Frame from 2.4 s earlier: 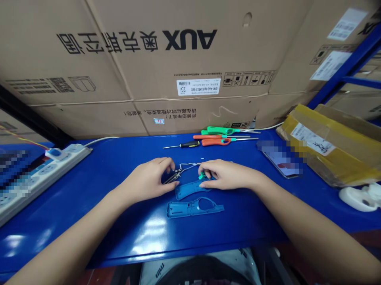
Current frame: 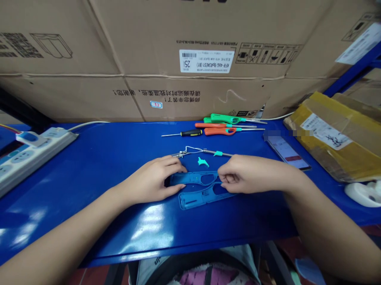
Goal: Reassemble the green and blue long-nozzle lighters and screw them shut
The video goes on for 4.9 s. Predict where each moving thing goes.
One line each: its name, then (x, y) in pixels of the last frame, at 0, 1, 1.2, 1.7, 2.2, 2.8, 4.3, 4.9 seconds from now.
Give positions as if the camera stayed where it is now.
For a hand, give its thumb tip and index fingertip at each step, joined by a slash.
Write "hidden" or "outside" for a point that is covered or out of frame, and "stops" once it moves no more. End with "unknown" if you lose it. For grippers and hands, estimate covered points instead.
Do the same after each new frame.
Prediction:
blue lighter casing half: (196, 178) (197, 179) (197, 177) (196, 180) (202, 189) (202, 185) stops
blue lighter casing half: (205, 196) (204, 210) (204, 210) (203, 204) (206, 176) (225, 144) stops
left hand: (183, 185)/(188, 175) (188, 190)/(189, 176) (186, 185)/(189, 175) (189, 188)/(191, 178) (190, 197)/(194, 174) (189, 194)/(195, 173) (174, 161)/(176, 157) (182, 168)/(185, 166)
right hand: (229, 183)/(236, 187) (219, 172)/(230, 172) (219, 213)/(219, 193) (221, 211)/(217, 198) (222, 181)/(215, 172) (236, 154)/(235, 147) (211, 159)/(210, 157) (208, 163)/(210, 162)

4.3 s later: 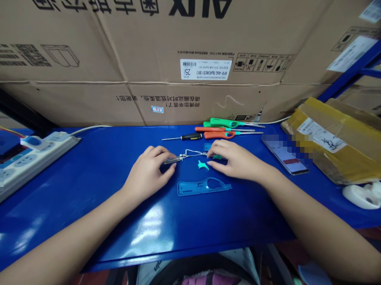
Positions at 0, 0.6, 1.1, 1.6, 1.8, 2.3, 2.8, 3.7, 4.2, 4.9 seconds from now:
small green plastic trigger: (203, 165) (203, 165) (197, 173) (206, 184) (207, 184) (206, 185) (207, 179) (197, 173) (206, 163) (207, 165)
left hand: (175, 164)/(176, 160) (182, 171)/(185, 169) (190, 180)/(194, 175) (194, 195)/(197, 182) (193, 194)/(198, 184) (193, 193)/(198, 184) (193, 193)/(197, 182) (195, 175)/(193, 175) (181, 162)/(179, 156) (174, 162)/(176, 159)
right hand: (210, 162)/(210, 160) (208, 166)/(210, 165) (205, 168)/(203, 169) (217, 177)/(218, 184) (216, 175)/(217, 183) (215, 176)/(216, 182) (216, 172)/(218, 177) (202, 177)/(196, 169) (208, 168)/(207, 164) (219, 160)/(219, 158)

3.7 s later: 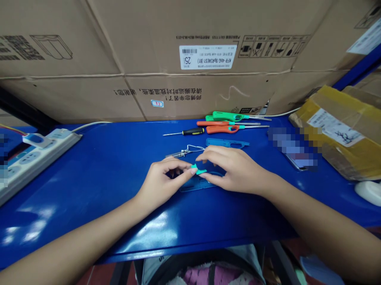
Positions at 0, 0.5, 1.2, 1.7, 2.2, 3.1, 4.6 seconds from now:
small green plastic trigger: (199, 169) (208, 159) stops
metal lighter nozzle with wired fuel tank: (200, 149) (200, 149) (204, 151) (209, 152) (209, 154) (206, 165) (205, 175)
left hand: (197, 172)/(195, 171) (182, 158)/(180, 152) (176, 158)/(178, 156) (180, 161)/(182, 158) (180, 162)/(182, 159) (194, 172)/(198, 166) (201, 182)/(203, 173)
right hand: (204, 174)/(198, 166) (211, 165)/(209, 160) (222, 156)/(222, 154) (228, 155)/(228, 152) (227, 155)/(226, 160) (219, 170)/(212, 170) (216, 176)/(216, 178)

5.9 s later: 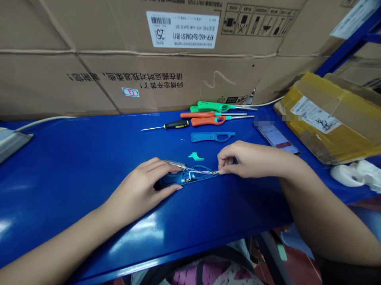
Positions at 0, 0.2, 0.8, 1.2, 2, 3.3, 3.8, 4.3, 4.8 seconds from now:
blue lighter casing half: (189, 177) (188, 177) (187, 174) (186, 174) (188, 174) (184, 176) (184, 176) (177, 172) (179, 168)
metal lighter nozzle with wired fuel tank: (207, 172) (207, 171) (206, 168) (204, 168) (206, 168) (204, 168) (199, 167) stops
left hand: (181, 187)/(184, 172) (180, 186)/(183, 171) (180, 184)/(181, 171) (180, 184)/(181, 170) (176, 179)/(179, 166) (164, 163)/(169, 159) (166, 166)/(168, 161) (165, 165)/(170, 160) (168, 168)/(174, 163)
right hand: (225, 170)/(224, 175) (223, 171)/(225, 172) (219, 169)/(222, 169) (211, 170)/(217, 168) (209, 157)/(208, 157) (213, 150)/(205, 152) (191, 174)/(187, 173) (191, 171)/(191, 173) (193, 171)/(190, 170)

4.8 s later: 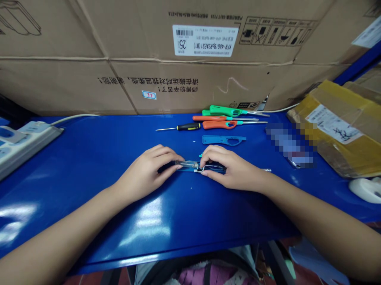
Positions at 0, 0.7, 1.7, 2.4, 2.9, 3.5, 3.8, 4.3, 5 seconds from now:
left hand: (181, 166)/(186, 162) (181, 170)/(188, 167) (181, 171)/(186, 167) (182, 172)/(189, 167) (184, 171)/(190, 167) (185, 172)/(191, 166) (183, 174)/(191, 168) (186, 176)/(193, 170) (187, 174)/(195, 169)
right hand: (205, 172)/(202, 170) (206, 163)/(206, 167) (205, 171)/(206, 172) (209, 161)/(208, 159) (212, 160)/(202, 159) (216, 164)/(201, 161) (211, 174)/(201, 171) (208, 174)/(205, 171) (208, 166)/(203, 167)

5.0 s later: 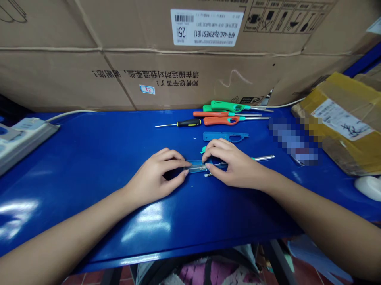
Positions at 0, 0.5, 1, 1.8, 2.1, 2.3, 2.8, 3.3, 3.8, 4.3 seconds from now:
left hand: (187, 172)/(195, 166) (186, 170)/(195, 164) (187, 172)/(194, 160) (187, 172)/(193, 165) (188, 172)/(194, 165) (189, 170)/(194, 163) (190, 169)/(195, 161) (191, 171)/(193, 156) (190, 172)/(199, 163) (192, 172)/(199, 165)
right hand: (208, 164)/(204, 164) (212, 162)/(208, 163) (212, 168)/(207, 167) (210, 170)/(206, 167) (210, 170)/(208, 168) (209, 170)/(206, 165) (200, 169)/(197, 163) (199, 167)/(199, 166) (202, 166)/(201, 168) (203, 166)/(201, 168)

